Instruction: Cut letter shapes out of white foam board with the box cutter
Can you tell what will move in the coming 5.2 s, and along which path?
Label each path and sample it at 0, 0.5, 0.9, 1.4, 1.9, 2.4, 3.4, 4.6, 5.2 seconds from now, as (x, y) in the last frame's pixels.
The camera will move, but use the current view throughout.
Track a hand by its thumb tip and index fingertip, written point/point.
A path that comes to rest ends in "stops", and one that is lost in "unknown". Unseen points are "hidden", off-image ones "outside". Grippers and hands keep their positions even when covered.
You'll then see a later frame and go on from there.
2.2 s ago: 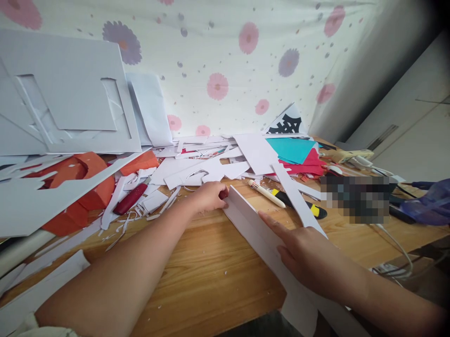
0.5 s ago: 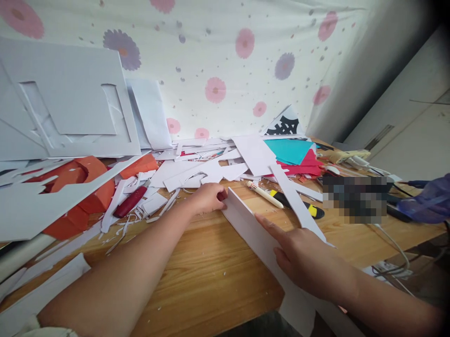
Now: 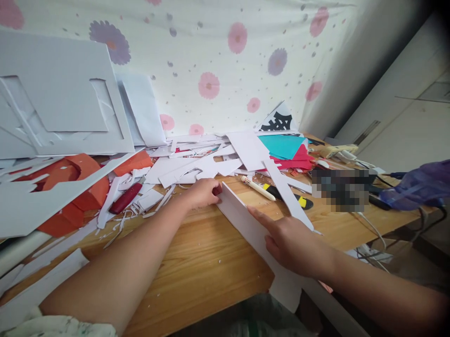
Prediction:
long white foam board strip: (259, 239) (261, 234) (261, 234) (264, 242) (257, 235) (270, 246) (269, 249) (261, 238) (255, 230)
purple water bottle: (420, 187) (420, 187) (420, 187) (420, 187) (420, 187) (420, 187) (420, 187) outside (311, 263)
left hand: (218, 200)/(221, 195) (221, 198)/(221, 192) (222, 197)/(221, 192) (237, 191)/(248, 188) (250, 210)/(255, 208) (244, 211)/(250, 217) (234, 210)/(246, 219) (237, 210)/(245, 219) unknown
right hand: (272, 234)/(250, 205) (273, 233)/(252, 202) (274, 232)/(251, 201) (270, 233)/(249, 201) (267, 235)/(252, 209) (282, 234)/(269, 216) outside outside unknown

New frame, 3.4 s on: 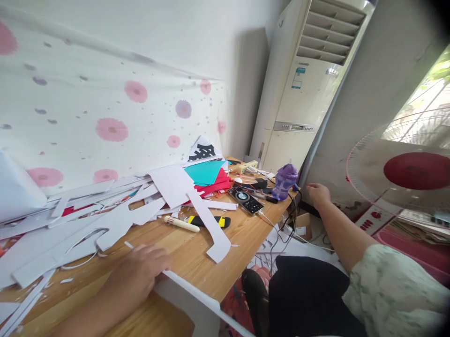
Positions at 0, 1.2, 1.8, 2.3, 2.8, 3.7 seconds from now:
long white foam board strip: (193, 300) (185, 290) (178, 284) (173, 279) (177, 293) (176, 292)
purple water bottle: (284, 183) (285, 180) outside hidden hidden hidden
right hand: (304, 181)/(306, 179) (290, 170)/(296, 164) unknown

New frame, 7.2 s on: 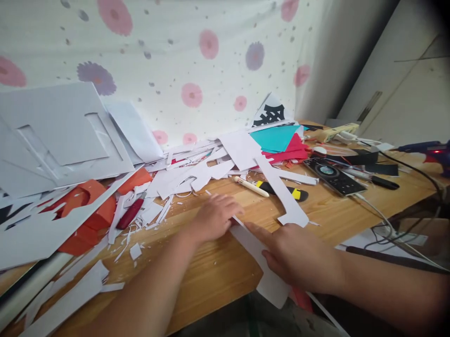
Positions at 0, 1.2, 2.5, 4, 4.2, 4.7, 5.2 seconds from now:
long white foam board strip: (257, 248) (254, 243) (254, 241) (266, 252) stops
left hand: (234, 217)/(242, 214) (215, 191)/(218, 193) (214, 184)/(217, 187) (219, 187)/(220, 196) stops

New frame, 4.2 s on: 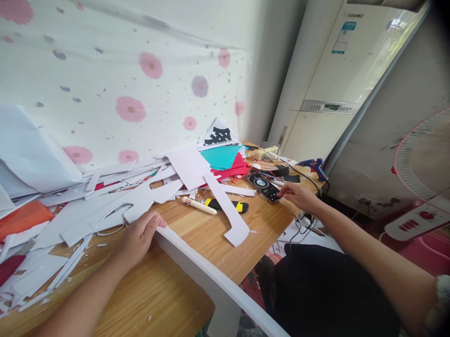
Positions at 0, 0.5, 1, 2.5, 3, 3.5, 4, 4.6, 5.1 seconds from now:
long white foam board strip: (214, 281) (214, 280) (213, 279) (216, 284) (207, 276) (199, 266) (192, 258) (196, 262) (176, 252)
right hand: (285, 196)/(280, 193) (287, 194)/(281, 190) (285, 194)/(278, 189) (275, 184)/(277, 184) (275, 172)/(270, 174) (265, 173)/(263, 174) (272, 174)/(267, 175) (278, 172)/(273, 173) (184, 317)/(170, 260)

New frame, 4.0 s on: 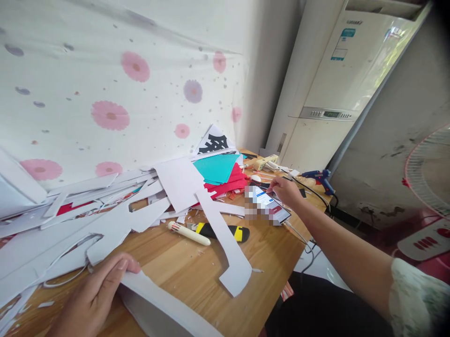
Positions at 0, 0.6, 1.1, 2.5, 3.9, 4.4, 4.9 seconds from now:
long white foam board strip: (176, 315) (181, 326) (148, 323) (227, 315) outside outside outside
left hand: (124, 265)/(132, 270) (128, 264)/(133, 274) (127, 265)/(133, 277) (159, 305)/(138, 277) (153, 306)/(147, 263) (164, 306)/(170, 294) (156, 304)/(154, 328)
right hand: (275, 190)/(270, 191) (282, 188)/(276, 189) outside (218, 319)/(180, 268) outside/(172, 336) outside outside

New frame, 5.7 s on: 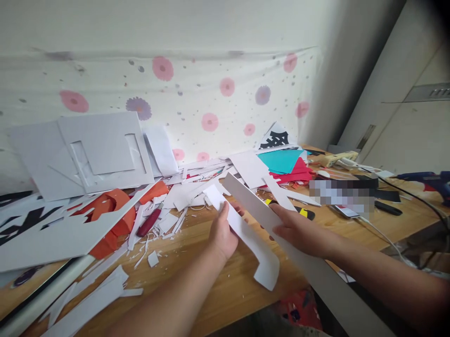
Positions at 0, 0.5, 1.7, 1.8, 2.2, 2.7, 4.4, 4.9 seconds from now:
long white foam board strip: (295, 251) (323, 261) (273, 244) (288, 267) (286, 267) (286, 266) hidden hidden
J-shaped white foam piece: (246, 234) (247, 232) (276, 252) stops
blue hot glue gun: (432, 181) (432, 181) (432, 181) (432, 181) (432, 181) (432, 181) (435, 178) outside
left hand: (231, 201)/(236, 207) (222, 201)/(213, 192) (235, 210)/(227, 197) (231, 207)/(227, 202) stops
right hand: (277, 227)/(267, 218) (293, 229)/(283, 219) (286, 258)/(272, 241) (288, 252)/(270, 230) (377, 195)/(371, 199) (369, 204)/(363, 208) (445, 182)/outside outside

